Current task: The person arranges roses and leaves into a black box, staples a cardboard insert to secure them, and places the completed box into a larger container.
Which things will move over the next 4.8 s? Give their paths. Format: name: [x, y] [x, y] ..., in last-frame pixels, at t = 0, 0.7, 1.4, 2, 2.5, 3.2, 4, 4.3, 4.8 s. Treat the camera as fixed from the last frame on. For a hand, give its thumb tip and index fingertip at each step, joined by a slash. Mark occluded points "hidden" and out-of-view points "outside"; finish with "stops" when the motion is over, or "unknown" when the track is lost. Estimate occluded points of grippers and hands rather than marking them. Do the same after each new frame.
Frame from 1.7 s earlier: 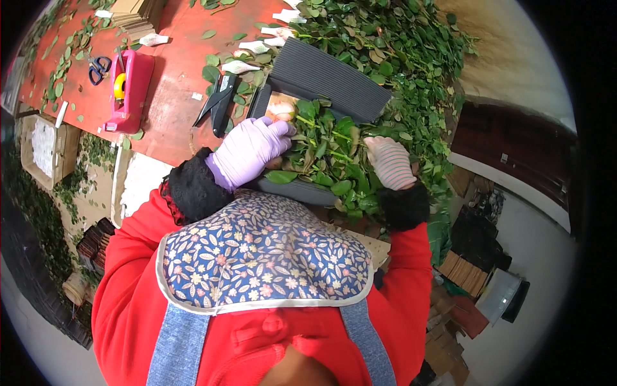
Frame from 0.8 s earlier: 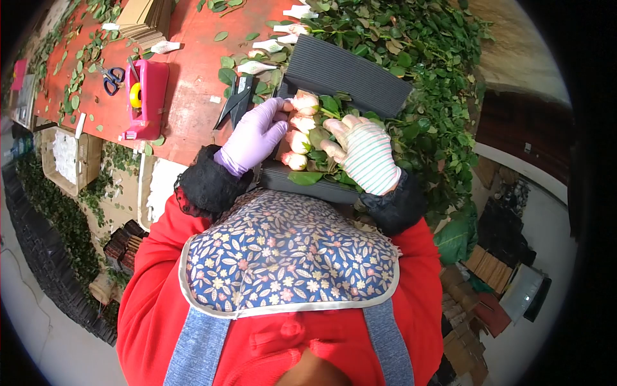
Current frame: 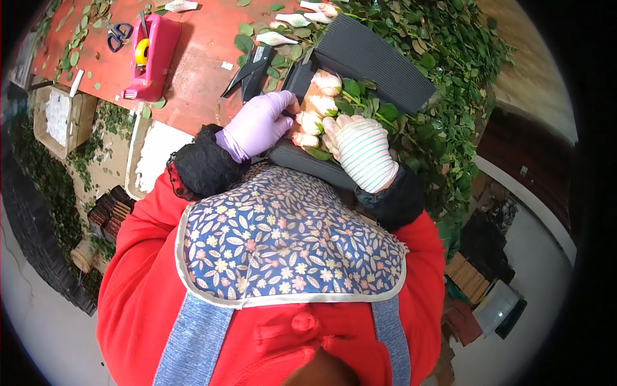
bunch of pink roses: [342, 118] [340, 119] [346, 118] [346, 119] [350, 128] [347, 132] [372, 148] stops
left hand: [285, 118]/[295, 107] [306, 124]/[316, 111] [305, 134]/[314, 119] [301, 142]/[312, 126] [296, 142]/[316, 126] [297, 147]/[314, 129] [295, 158]/[319, 133] [294, 165]/[319, 140] [287, 167]/[315, 146]
right hand: [332, 136]/[333, 126] [327, 133]/[334, 130] [322, 141]/[328, 136] [335, 118]/[337, 116] [338, 107]/[345, 96] [338, 108]/[341, 105] [407, 73]/[412, 67] [404, 49]/[409, 46] [414, 101]/[414, 96]

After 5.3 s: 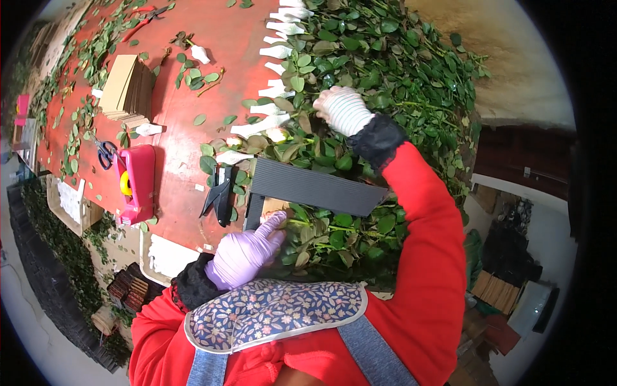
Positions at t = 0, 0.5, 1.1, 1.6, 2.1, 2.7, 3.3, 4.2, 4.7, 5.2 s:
single leafy pink rose: [323, 116] [405, 65] [380, 143] [326, 185] [318, 180] [311, 182] [312, 177] [312, 179] [309, 179] [304, 174]
white mesh bud sleeve: [270, 109] [349, 43] [319, 139] [282, 173] [279, 171] [257, 175] [235, 165] stops
left hand: [268, 247]/[277, 233] [268, 244]/[279, 227] [265, 235]/[282, 204] [271, 224]/[286, 200] [266, 175]/[267, 183] [234, 178]/[238, 184] [269, 213]/[283, 196] [274, 199]/[281, 181] [277, 200]/[283, 183] [274, 193]/[282, 177]
right hand: [326, 111]/[326, 105] [424, 91]/[421, 76] [401, 156]/[395, 142] [343, 194]/[344, 192] [333, 183]/[341, 184] [325, 181]/[333, 184] [330, 182]/[335, 182] [333, 187]/[338, 187] [324, 197]/[326, 193] [307, 185]/[311, 184]

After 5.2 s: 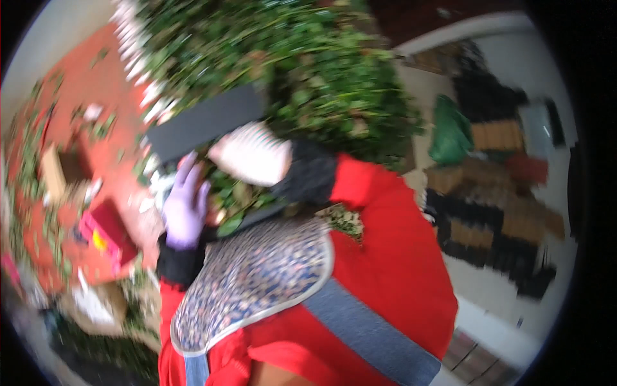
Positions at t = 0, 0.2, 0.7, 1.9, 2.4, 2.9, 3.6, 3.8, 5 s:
bunch of pink roses: [234, 195] [234, 195] [234, 195] [219, 187] [222, 192] [216, 201] stops
single leafy pink rose: [220, 150] [217, 150] [217, 150] [217, 150] [212, 156] [206, 155] [206, 155] hidden hidden
stack of brown cardboard inserts: [64, 174] [64, 174] [64, 174] [64, 174] [64, 174] [64, 174] [64, 174] [47, 179] [60, 150]
left hand: [204, 186]/[200, 166] [177, 201]/[174, 189] [181, 208]/[174, 203] [225, 210]/[222, 194] [223, 218]/[209, 178] [223, 213]/[203, 161] [42, 178]/[45, 190] [60, 161]/[69, 171] [64, 127]/[60, 130]
right hand: [230, 158]/[235, 155] [237, 154]/[240, 152] [227, 169]/[222, 163] [219, 164]/[229, 159] [219, 163]/[217, 151] [223, 157]/[213, 148] [222, 162]/[201, 150] [118, 191]/[88, 156] [87, 140]/[86, 116]

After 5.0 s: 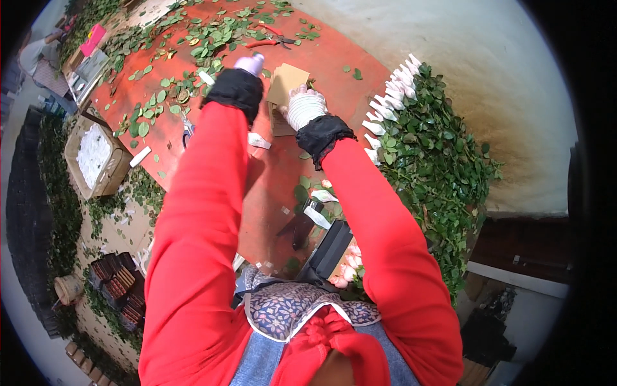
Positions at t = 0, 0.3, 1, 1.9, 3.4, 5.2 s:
black corrugated flower box wrapper: [330, 253] [330, 253] [330, 253] [330, 253] [330, 253] [372, 248]
stack of brown cardboard inserts: [286, 96] [292, 96] [288, 115] [269, 127] [252, 119] [252, 119]
single brown cardboard insert: hidden hidden hidden hidden [372, 234] [343, 234]
left hand: [265, 70]/[258, 65] [238, 82]/[255, 95] [273, 107]/[266, 112] [257, 120]/[255, 106] [327, 219]/[324, 217] [341, 239]/[344, 216]
right hand: [282, 108]/[296, 93] [271, 107]/[284, 89] [298, 120]/[308, 130] [279, 134]/[292, 139] [385, 240]/[375, 239] [350, 273]/[354, 271]

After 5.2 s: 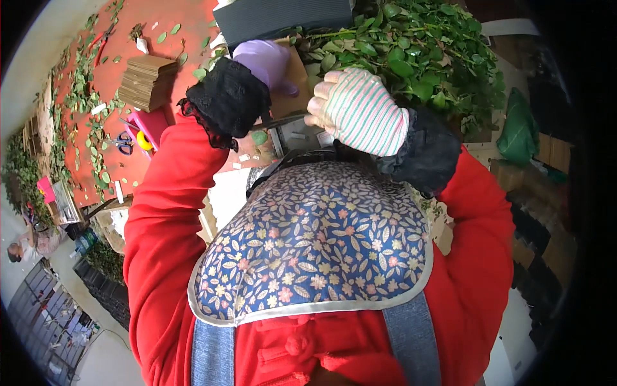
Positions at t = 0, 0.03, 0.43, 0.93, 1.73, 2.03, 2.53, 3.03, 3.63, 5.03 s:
black corrugated flower box wrapper: [294, 68] [294, 68] [291, 75] [300, 65] [289, 59] [290, 72] [277, 69] [280, 72] [279, 69] [287, 72]
single brown cardboard insert: [292, 82] [292, 83] [285, 58] [266, 59] [266, 59] hidden hidden hidden hidden hidden
black stapler: [209, 113] [209, 113] [209, 113] [209, 113] [209, 113] [209, 113] [209, 113] [209, 113] [209, 113] [222, 100]
left hand: [290, 89]/[274, 65] [290, 89]/[274, 66] [275, 72]/[266, 67] [301, 115]/[290, 88] [288, 106]/[261, 53] [288, 108]/[281, 76] [247, 97]/[250, 100] [241, 87]/[254, 91] [247, 87]/[256, 97] [238, 114]/[212, 105]
right hand: [317, 116]/[322, 110] [315, 115]/[321, 108] [302, 76]/[303, 72] [305, 61]/[320, 52] [250, 34]/[258, 20] [268, 64]/[271, 57] [282, 73]/[285, 72] [285, 77]/[290, 72] [268, 117]/[243, 81] [284, 122]/[246, 98]

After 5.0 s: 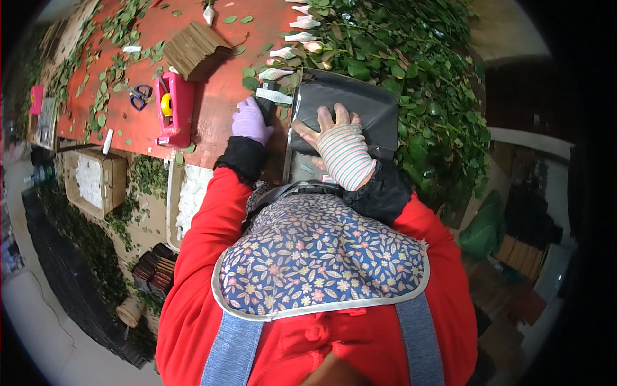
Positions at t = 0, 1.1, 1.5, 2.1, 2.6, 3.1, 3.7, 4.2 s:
black corrugated flower box wrapper: [342, 116] [350, 122] [348, 122] [348, 120] [352, 116] [372, 118] [365, 88] [355, 102]
black stapler: [263, 106] [276, 110] [287, 125] [293, 127] [277, 134] [293, 153] [304, 109] [281, 81]
left hand: [269, 125]/[249, 105] [245, 129]/[275, 103] [248, 135]/[285, 119] [266, 138]/[268, 127] [255, 142]/[263, 132] [280, 149]/[284, 132] [289, 97]/[290, 92] [271, 108]/[273, 96]
right hand: [318, 156]/[298, 119] [324, 156]/[302, 125] [326, 159]/[303, 132] [337, 157]/[330, 129] [420, 123]/[408, 110] [424, 132]/[422, 112] [410, 103]/[410, 87] [400, 121]/[405, 105]

